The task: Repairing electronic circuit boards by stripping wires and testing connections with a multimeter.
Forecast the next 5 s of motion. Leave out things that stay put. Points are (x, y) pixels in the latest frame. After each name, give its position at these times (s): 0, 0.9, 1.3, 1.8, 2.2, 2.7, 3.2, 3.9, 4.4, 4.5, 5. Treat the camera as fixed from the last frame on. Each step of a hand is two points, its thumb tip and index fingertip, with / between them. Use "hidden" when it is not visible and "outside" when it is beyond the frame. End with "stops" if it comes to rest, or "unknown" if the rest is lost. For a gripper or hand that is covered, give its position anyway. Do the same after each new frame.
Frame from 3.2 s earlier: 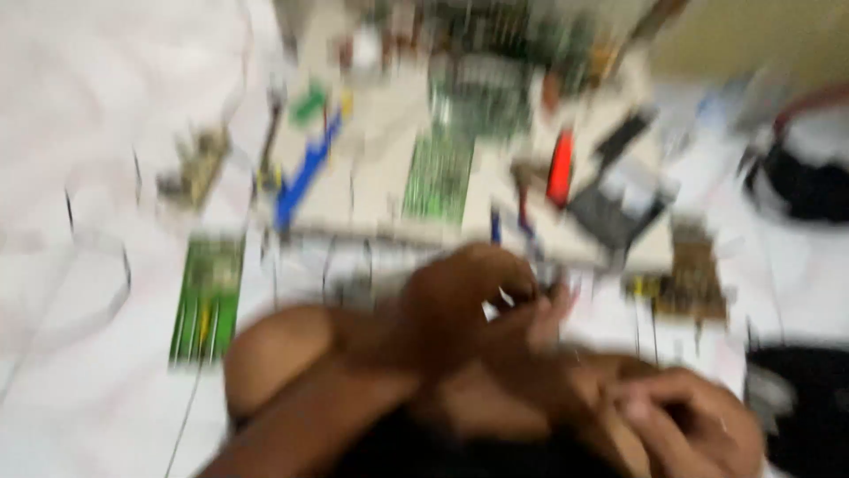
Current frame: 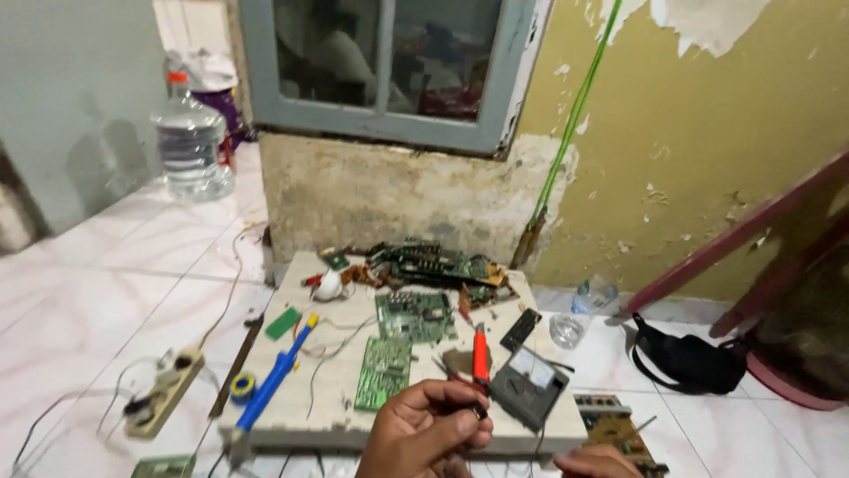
metal tweezers: hidden hidden (529, 419) (527, 425) (521, 426) (514, 427) (524, 428) (530, 427) (534, 424) (553, 419) (553, 414)
left hand: (468, 422)/(474, 402) (472, 414)/(468, 401) (477, 421)/(468, 405) (470, 414)/(471, 398) (472, 417)/(464, 399) (472, 423)/(463, 401) (470, 425)/(465, 392) (468, 422)/(466, 387) stops
right hand: (561, 472)/(552, 445) (501, 421)/(495, 423) (496, 417)/(496, 403) (493, 418)/(494, 415) (488, 415)/(491, 407) (486, 412)/(486, 409) (486, 423)/(487, 417) (494, 422)/(495, 417) (497, 422)/(499, 418) (518, 418)/(515, 410) (570, 402)/(546, 409)

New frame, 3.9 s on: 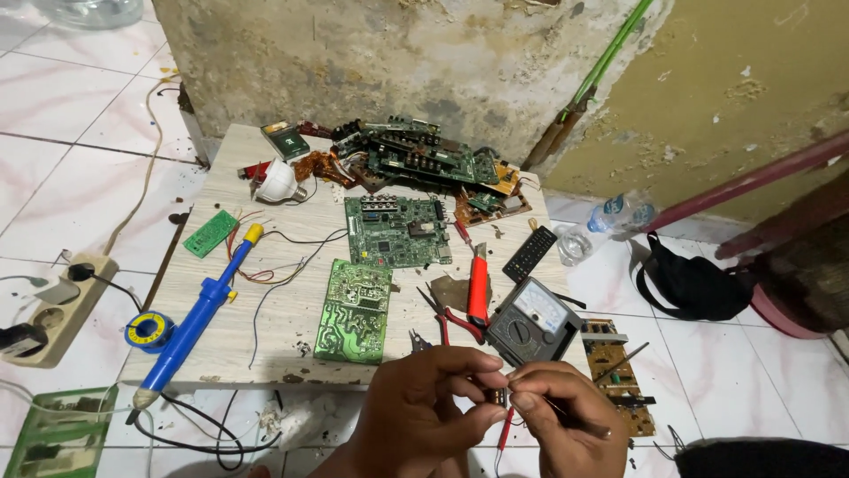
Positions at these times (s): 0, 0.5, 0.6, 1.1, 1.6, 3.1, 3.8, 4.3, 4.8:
small copper-wound coil: (499, 396) (496, 395) (494, 395) (500, 403) (500, 407) (493, 377) (496, 387) (496, 390) (490, 371)
metal tweezers: (573, 418) (578, 411) (604, 405) (633, 437) (626, 451) (590, 436) (588, 440) (577, 436) (585, 440)
left hand: (490, 424)/(488, 368) (487, 420)/(485, 356) (485, 419)/(484, 354) (482, 423)/(488, 356) (482, 425)/(492, 356) (477, 386)/(488, 363) (482, 399)/(493, 363) (487, 408)/(496, 362) (475, 375)/(486, 353)
right hand: (519, 400)/(520, 395) (521, 398)/(525, 393) (549, 391)/(548, 381) (671, 428)/(619, 422) (575, 445)/(613, 431) (558, 434)/(572, 411) (547, 432)/(573, 416) (528, 424)/(555, 414) (551, 425)/(565, 410)

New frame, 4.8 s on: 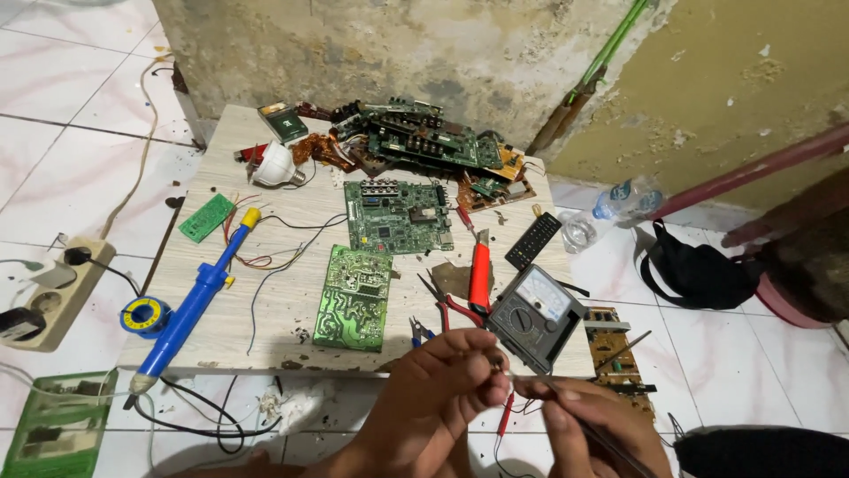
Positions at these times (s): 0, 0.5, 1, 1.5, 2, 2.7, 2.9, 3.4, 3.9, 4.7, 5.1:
small copper-wound coil: (494, 360) (491, 362) (496, 371) (497, 381) (491, 365) (504, 390) (505, 391) (508, 404) (507, 399) (502, 389) (509, 397)
metal tweezers: (590, 430) (597, 432) (585, 430) (586, 431) (634, 422) (606, 439) (599, 436) (589, 445) (617, 415) (540, 411) (611, 406)
left hand: (478, 364)/(489, 341) (474, 363)/(489, 340) (482, 376)/(496, 344) (486, 392)/(500, 348) (484, 385)/(485, 333) (493, 415)/(491, 352) (496, 417)/(493, 354) (496, 429)/(501, 353) (495, 423)/(498, 357) (492, 413)/(496, 353) (494, 418)/(504, 358)
right hand: (555, 414)/(570, 400) (542, 413)/(567, 401) (540, 416)/(562, 405) (532, 423)/(551, 399) (592, 407)/(629, 394) (562, 432)/(589, 414) (561, 436)/(585, 420) (561, 455)/(560, 444) (563, 423)/(599, 406) (567, 440)/(529, 440) (634, 424)/(625, 412)

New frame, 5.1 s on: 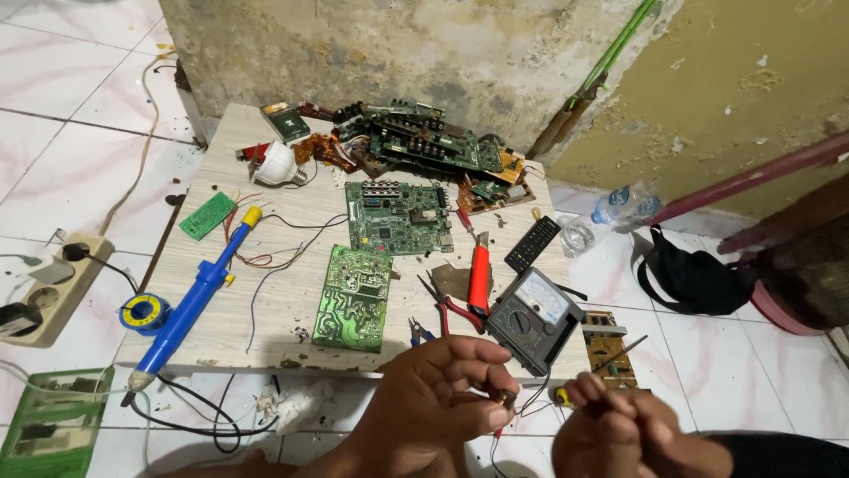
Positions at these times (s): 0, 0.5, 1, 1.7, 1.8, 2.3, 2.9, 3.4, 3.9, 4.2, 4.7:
small copper-wound coil: (507, 398) (506, 391) (507, 395) (510, 398) (510, 398) (508, 402) (510, 398) (509, 395) (507, 393) (507, 396) (496, 383)
metal tweezers: (608, 409) (602, 427) (586, 437) (590, 441) (589, 441) (594, 438) (598, 438) (597, 437) (573, 431) (606, 439) (588, 404)
left hand: (492, 420)/(503, 359) (487, 413)/(492, 347) (487, 414)/(495, 354) (495, 422)/(502, 379) (494, 420)/(498, 383) (496, 418)/(501, 390) (494, 418)/(500, 380) (497, 418)/(500, 382) (490, 416)/(497, 374) (489, 417)/(496, 372) (479, 404)/(486, 361)
right hand: (630, 426)/(622, 415) (592, 441)/(613, 419) (566, 447)/(588, 427) (593, 428)/(549, 419) (592, 426)/(545, 419) (576, 442)/(584, 422) (582, 438)/(607, 423) (578, 433)/(602, 422) (557, 434)/(575, 426) (562, 429)/(577, 413) (550, 402)/(567, 389)

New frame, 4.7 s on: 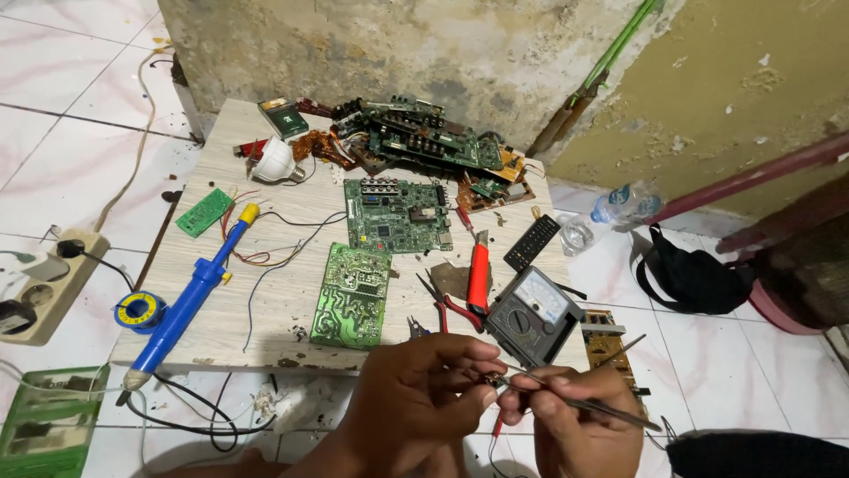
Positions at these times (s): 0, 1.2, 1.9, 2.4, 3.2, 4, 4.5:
small copper-wound coil: (496, 381) (483, 365) (488, 374) (482, 378) (488, 373) (484, 372) (481, 383)
metal tweezers: (588, 402) (564, 360) (551, 389) (556, 386) (564, 383) (576, 395) (583, 414)
left hand: (479, 402)/(486, 359) (474, 388)/(483, 337) (479, 395)/(489, 347) (474, 393)/(488, 351) (487, 396)/(489, 338) (483, 398)/(481, 363) (480, 403)/(491, 378)
right hand: (550, 400)/(567, 388) (565, 366)/(557, 352) (500, 385)/(500, 377) (525, 411)/(530, 404) (515, 380)/(509, 372) (528, 384)/(522, 374) (533, 391)/(535, 378)

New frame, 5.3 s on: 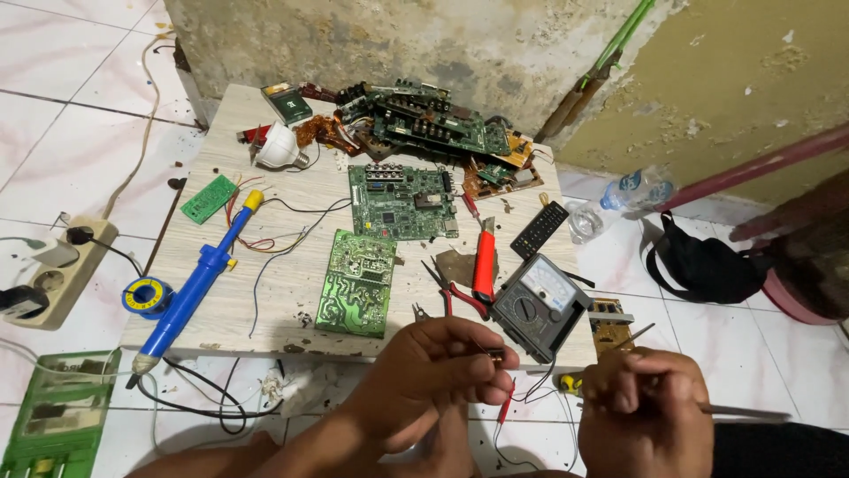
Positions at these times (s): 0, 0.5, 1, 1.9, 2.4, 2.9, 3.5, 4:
small copper-wound coil: (495, 356) (502, 364) (502, 365) (507, 370) (504, 366) (507, 373) (502, 369) (500, 358)
metal tweezers: (696, 408) (644, 401) (625, 414) (613, 421) (611, 413) (614, 422) stops
left hand: (483, 366)/(496, 345) (488, 375)/(502, 353) (491, 381)/(495, 356) (496, 389)/(496, 363) (497, 383)/(496, 360) (500, 394)/(492, 365) (489, 384)/(489, 363) (486, 370)/(492, 354)
right hand: (681, 375)/(637, 369) (618, 376)/(616, 380) (573, 407)/(594, 383) (564, 413)/(568, 397) (565, 404)/(585, 396) (561, 406)/(578, 396) (548, 400)/(573, 398) (560, 405)/(586, 392)

